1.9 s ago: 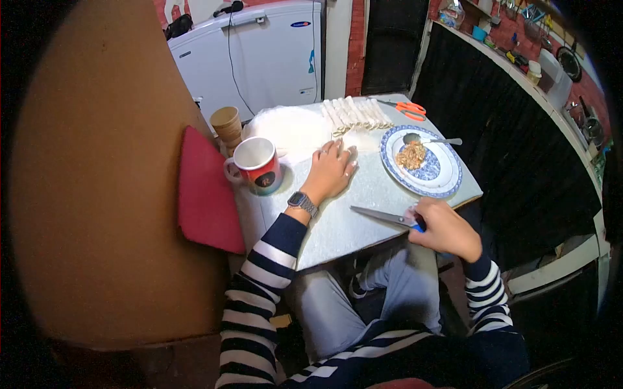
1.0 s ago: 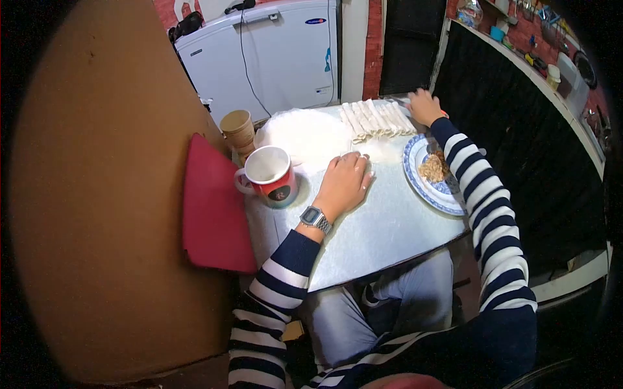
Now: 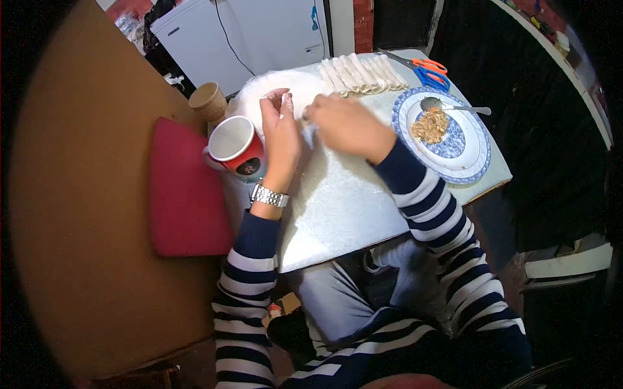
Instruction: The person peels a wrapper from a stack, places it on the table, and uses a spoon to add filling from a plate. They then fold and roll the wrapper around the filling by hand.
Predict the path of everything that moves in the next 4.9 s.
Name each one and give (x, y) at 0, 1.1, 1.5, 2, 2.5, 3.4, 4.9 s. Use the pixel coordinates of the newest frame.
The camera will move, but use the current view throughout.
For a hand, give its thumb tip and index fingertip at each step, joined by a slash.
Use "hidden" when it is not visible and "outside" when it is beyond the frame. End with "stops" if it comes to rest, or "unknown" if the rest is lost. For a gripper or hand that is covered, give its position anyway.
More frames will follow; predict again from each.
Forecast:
narrow white wrapper strip: hidden (333, 127) (329, 129) (341, 133) (342, 137) (336, 127) (338, 187)
left hand: (285, 96)/(285, 91) (336, 145)/(326, 113) (324, 139)/(311, 134) (325, 132)/(314, 134) (331, 146)/(321, 132) (326, 128)/(317, 128) (309, 124)/(306, 119)
right hand: (324, 125)/(315, 115) (347, 141)/(336, 113) (339, 125)/(337, 112) (363, 131)/(356, 118) (359, 142)/(352, 119) (340, 125)/(340, 109) (334, 124)/(336, 123)

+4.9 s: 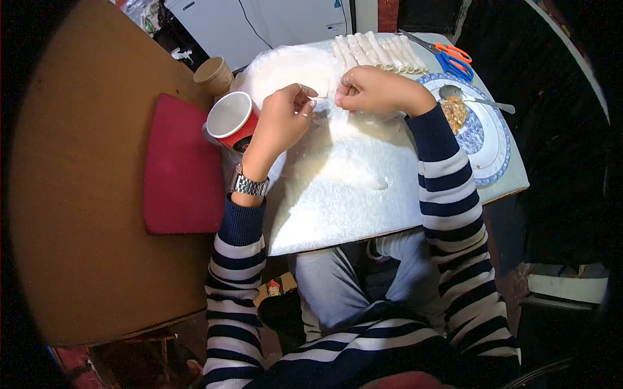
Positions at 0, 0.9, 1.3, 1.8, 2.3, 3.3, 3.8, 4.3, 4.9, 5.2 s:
narrow white wrapper strip: (331, 109) (348, 118) (343, 123) (342, 115) (327, 114) (330, 81) (353, 123) (349, 121) (342, 112) (350, 129)
left hand: (314, 102)/(311, 97) (331, 122)/(322, 112) (328, 125)/(319, 116) (319, 110)/(317, 106) (318, 98)/(314, 100) (333, 94)/(329, 88) (337, 123)/(326, 124) (340, 130)/(323, 116) (334, 109)/(324, 101) (341, 135)/(327, 114)
right hand: (340, 104)/(344, 103) (357, 85)/(355, 77) (354, 109)/(348, 104) (341, 84)/(353, 83) (342, 131)/(336, 108) (339, 67)/(333, 52) (375, 119)/(372, 107) (367, 123)/(363, 102) (353, 111)/(357, 99) (363, 131)/(368, 114)

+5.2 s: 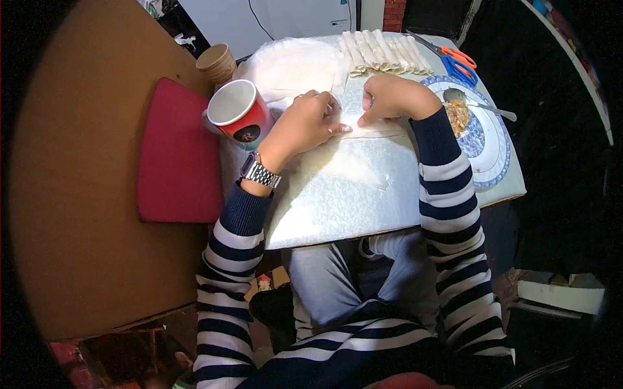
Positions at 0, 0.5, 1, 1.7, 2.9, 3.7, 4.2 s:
large white wrapper sheet: hidden hidden hidden hidden (300, 73) (314, 87) (350, 122)
narrow white wrapper strip: (354, 124) (350, 128) (340, 155) (341, 165) (332, 111) stops
left hand: (345, 130)/(332, 108) (345, 132)/(334, 115) (324, 160)/(316, 146) (325, 180)/(328, 146) (306, 100)/(302, 87) (306, 94)/(303, 78) (331, 110)/(329, 100)
right hand: (367, 127)/(373, 111) (363, 132)/(362, 111) (355, 157)/(360, 144) (359, 169)/(365, 149) (330, 93)/(328, 86) (326, 77)/(328, 75) (364, 73)/(363, 67)

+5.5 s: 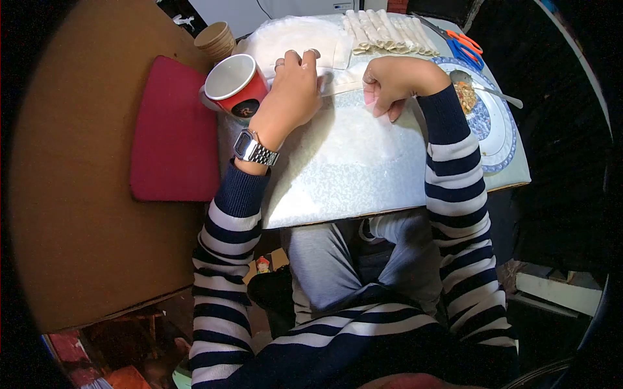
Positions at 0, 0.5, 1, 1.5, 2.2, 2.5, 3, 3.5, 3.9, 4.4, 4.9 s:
narrow white wrapper strip: (343, 83) (352, 80) (357, 78) (357, 77) (357, 77) (353, 77) (360, 159) (358, 162) (357, 162) (362, 175) (359, 171)
left hand: (319, 87)/(315, 54) (322, 77)/(321, 63) (334, 82)/(331, 67) (338, 78)/(333, 63) (342, 77)/(337, 67) (328, 80)/(320, 76) (321, 156)/(314, 145) (319, 159)/(312, 149) (308, 156)/(301, 150) (313, 176)/(306, 161) (311, 172)/(306, 160)
right hand: (379, 113)/(374, 102) (373, 66)/(374, 58) (380, 70)/(369, 54) (378, 60)/(370, 54) (370, 79)/(363, 67) (365, 76)/(368, 75) (387, 152)/(391, 148) (388, 152)/(396, 149) (393, 150)/(400, 147) (402, 167)/(406, 159) (401, 161)/(406, 158)

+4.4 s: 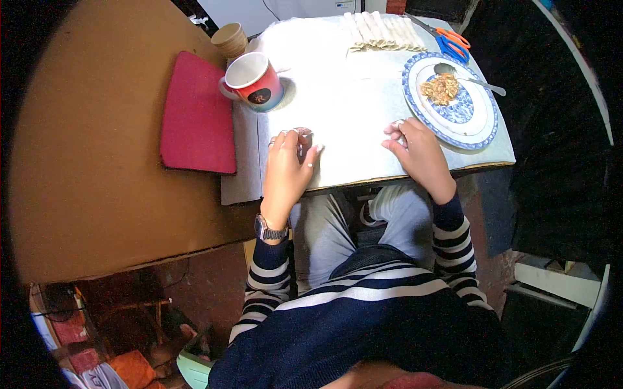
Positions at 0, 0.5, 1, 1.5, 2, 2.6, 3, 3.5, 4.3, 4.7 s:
left hand: (313, 149)/(308, 137) (312, 146)/(307, 136) (307, 140)/(302, 131) (310, 130)/(314, 109) (306, 130)/(305, 105) (300, 138)/(294, 109) (296, 138)/(298, 115) (296, 138)/(298, 115) (346, 171)/(354, 149) (364, 176)/(361, 145)
right hand: (388, 142)/(391, 136) (386, 137)/(391, 136) (388, 139)/(391, 134) (383, 128)/(376, 122) (395, 126)/(387, 119) (402, 124)/(393, 113) (393, 138)/(382, 125) (384, 145)/(376, 131) stops

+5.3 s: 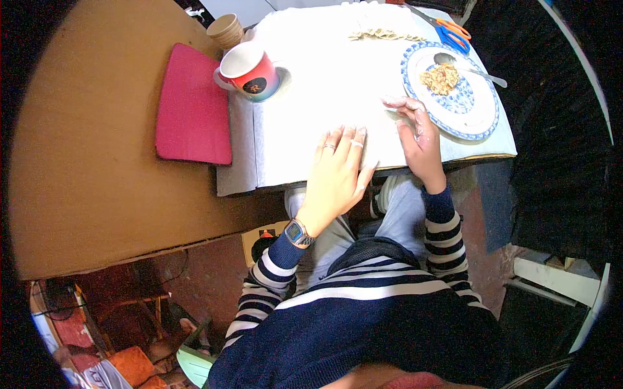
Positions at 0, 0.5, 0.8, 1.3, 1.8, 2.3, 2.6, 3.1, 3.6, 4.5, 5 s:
portion of brown filling: (435, 83) (435, 83) (435, 83) (435, 83) (430, 84) (429, 86) (428, 87) (429, 88) (440, 78) (355, 118) (337, 121)
left hand: (371, 164)/(361, 127) (372, 164)/(363, 132) (373, 162)/(364, 132) (373, 164)/(364, 132) (373, 164)/(364, 132) (373, 164)/(364, 132) (373, 164)/(364, 132) (373, 163)/(364, 131) (372, 163)/(358, 132) (372, 166)/(355, 138) (362, 161)/(350, 141)
right hand: (404, 123)/(396, 100) (396, 129)/(390, 110) (415, 125)/(413, 108) (438, 90)/(427, 63) (433, 89)/(426, 73) (431, 92)/(425, 74) (431, 94)/(425, 79) (429, 94)/(428, 84) (447, 69)/(440, 59) (354, 116)/(344, 109) (341, 127)/(329, 116)

